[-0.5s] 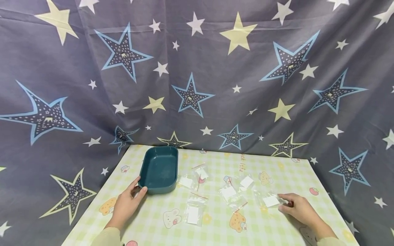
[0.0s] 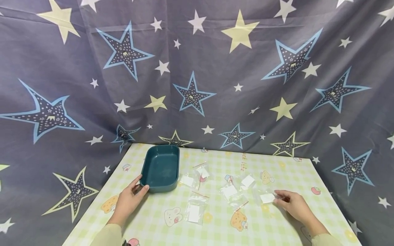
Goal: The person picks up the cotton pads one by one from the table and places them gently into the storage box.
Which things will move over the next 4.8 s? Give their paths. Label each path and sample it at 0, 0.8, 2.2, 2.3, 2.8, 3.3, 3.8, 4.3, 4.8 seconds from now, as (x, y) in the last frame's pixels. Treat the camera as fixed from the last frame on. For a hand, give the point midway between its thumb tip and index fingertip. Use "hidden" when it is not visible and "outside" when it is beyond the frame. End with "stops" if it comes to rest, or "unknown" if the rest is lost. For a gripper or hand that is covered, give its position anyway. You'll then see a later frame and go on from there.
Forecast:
cotton pad in clear zip bag: (266, 197) (267, 195) (233, 170) (229, 168) (204, 170) (179, 173) (168, 174) (160, 184) (160, 184)
right hand: (268, 195) (269, 189) (236, 163) (232, 162) (206, 163) (183, 167) (172, 169) (166, 172) (167, 174)

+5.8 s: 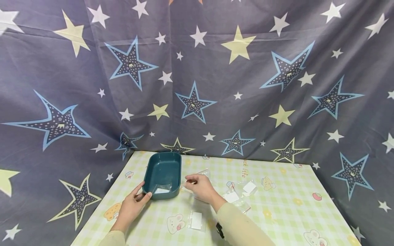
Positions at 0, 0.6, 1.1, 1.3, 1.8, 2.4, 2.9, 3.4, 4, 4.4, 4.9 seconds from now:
cotton pad in clear zip bag: (249, 188) (249, 188) (249, 188) (249, 188) (249, 188) (249, 187) (248, 187) (247, 188) (248, 188) (248, 182) (242, 170)
right hand: (180, 180) (202, 179) (223, 177) (231, 177) (249, 184) (249, 182) (244, 184) (244, 185) (246, 185) (247, 178) (243, 166)

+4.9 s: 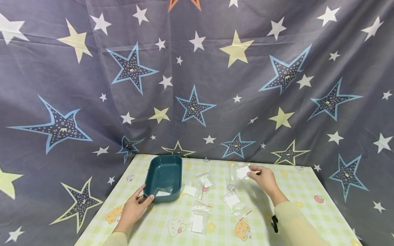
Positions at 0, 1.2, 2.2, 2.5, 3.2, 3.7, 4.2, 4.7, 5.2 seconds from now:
cotton pad in clear zip bag: (241, 172) (208, 166) (184, 174) (176, 177) (169, 179) (167, 187) stops
right hand: (243, 169) (211, 163) (187, 172) (180, 175) (173, 179) (170, 184) (172, 184) (180, 185) (197, 188)

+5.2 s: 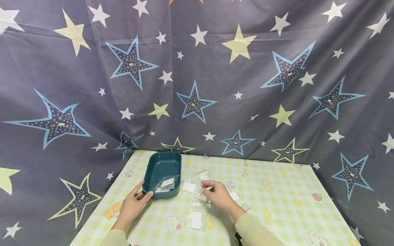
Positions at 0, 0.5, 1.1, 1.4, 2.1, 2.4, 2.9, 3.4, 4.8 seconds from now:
cotton pad in clear zip bag: (235, 197) (235, 197) (235, 197) (231, 199) (231, 199) (233, 201) (234, 195) (228, 184) (207, 167)
right hand: (197, 185) (221, 177) (234, 190) (230, 195) (224, 191) (225, 190) (232, 184) (229, 174) (208, 160)

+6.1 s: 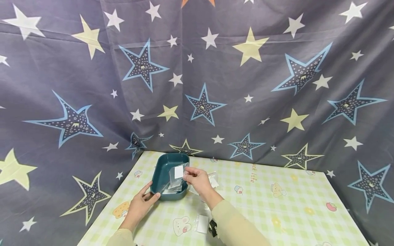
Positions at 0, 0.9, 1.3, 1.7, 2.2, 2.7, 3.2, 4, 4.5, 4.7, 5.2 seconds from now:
right hand: (180, 171) (176, 177) (182, 176) (200, 178) (214, 188) (207, 207) (206, 211) stops

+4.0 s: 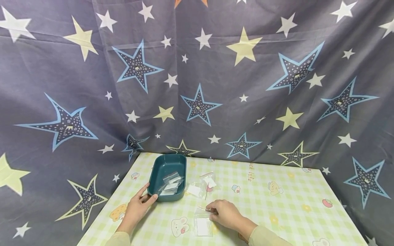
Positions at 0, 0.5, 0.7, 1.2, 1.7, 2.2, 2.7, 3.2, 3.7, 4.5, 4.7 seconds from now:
cotton pad in clear zip bag: (203, 223) (203, 223) (203, 223) (203, 223) (203, 223) (203, 223) (203, 223) (203, 222) (203, 220) (201, 212) (202, 208)
right hand: (203, 213) (203, 212) (203, 212) (204, 211) (203, 211) (203, 211) (204, 211) (204, 210) (203, 208) (205, 202) (206, 201)

